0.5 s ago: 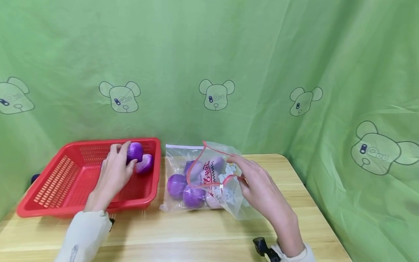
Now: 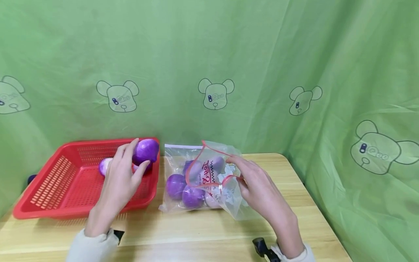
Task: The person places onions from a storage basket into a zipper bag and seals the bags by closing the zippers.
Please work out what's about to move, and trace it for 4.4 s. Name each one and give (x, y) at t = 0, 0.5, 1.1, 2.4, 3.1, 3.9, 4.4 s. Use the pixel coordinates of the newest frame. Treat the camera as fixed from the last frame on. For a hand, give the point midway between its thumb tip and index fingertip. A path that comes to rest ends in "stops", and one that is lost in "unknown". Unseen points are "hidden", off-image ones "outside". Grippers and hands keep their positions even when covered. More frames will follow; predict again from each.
purple onion: (146, 151) (169, 162) (193, 178) (225, 180) (237, 191) (234, 209) (234, 209)
left hand: (155, 150) (176, 164) (200, 178) (208, 189) (211, 192) (194, 179) (164, 163)
right hand: (241, 168) (239, 170) (233, 176) (232, 175) (245, 165) (239, 170) (239, 170)

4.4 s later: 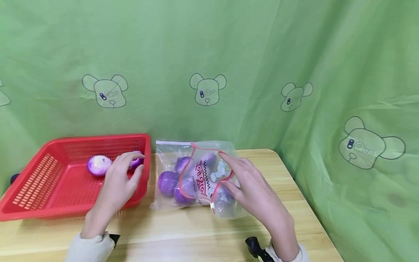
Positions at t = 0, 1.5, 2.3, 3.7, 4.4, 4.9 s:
purple onion: (100, 166) (102, 169) (110, 172) (158, 180) (178, 197) (178, 198)
Toy Story bag with red zipper: (213, 179) (215, 186) (216, 186) (212, 185) (209, 186) (209, 188)
left hand: (154, 161) (117, 166) (126, 171) (178, 180) (199, 194) (198, 195)
right hand: (231, 167) (227, 173) (229, 173) (225, 172) (219, 176) (223, 177)

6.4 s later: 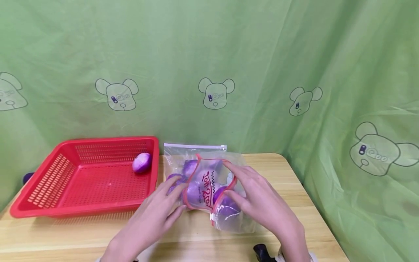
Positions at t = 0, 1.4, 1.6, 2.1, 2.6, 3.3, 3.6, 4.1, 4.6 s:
purple onion: (142, 162) (145, 161) (145, 159) (143, 165) (141, 165) (161, 175) (176, 178) (193, 188) (202, 196)
left hand: (198, 194) (159, 160) (158, 161) (157, 165) (156, 166) (177, 174) (191, 178) (206, 188) (214, 195)

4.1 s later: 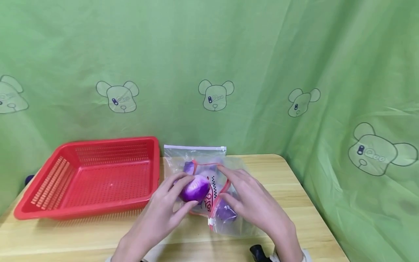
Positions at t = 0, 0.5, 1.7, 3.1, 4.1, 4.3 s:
purple onion: (195, 189) (204, 197) (207, 202) hidden hidden hidden
Toy Story bag with red zipper: (221, 196) (220, 197) (220, 199) (255, 204) (271, 204) (252, 200)
left hand: (207, 189) (215, 196) (217, 215) (239, 182) (220, 175) (207, 169)
right hand: (229, 179) (228, 180) (229, 180) (296, 188) (347, 171) (331, 168)

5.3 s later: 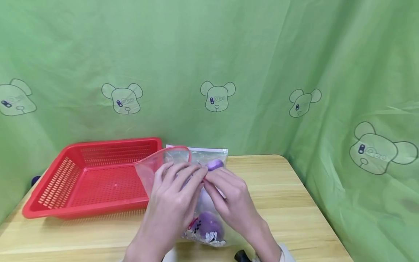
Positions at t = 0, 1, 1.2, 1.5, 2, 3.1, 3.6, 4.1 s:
Toy Story bag with red zipper: (198, 203) (201, 204) (200, 203) (199, 203) (196, 203) (189, 200) (197, 197) (218, 197)
left hand: (213, 176) (210, 175) (209, 174) (207, 174) (201, 173) (184, 164) (178, 164) (179, 167)
right hand: (212, 177) (218, 178) (221, 177) (224, 176) (230, 176) (242, 166) (251, 162) (279, 164)

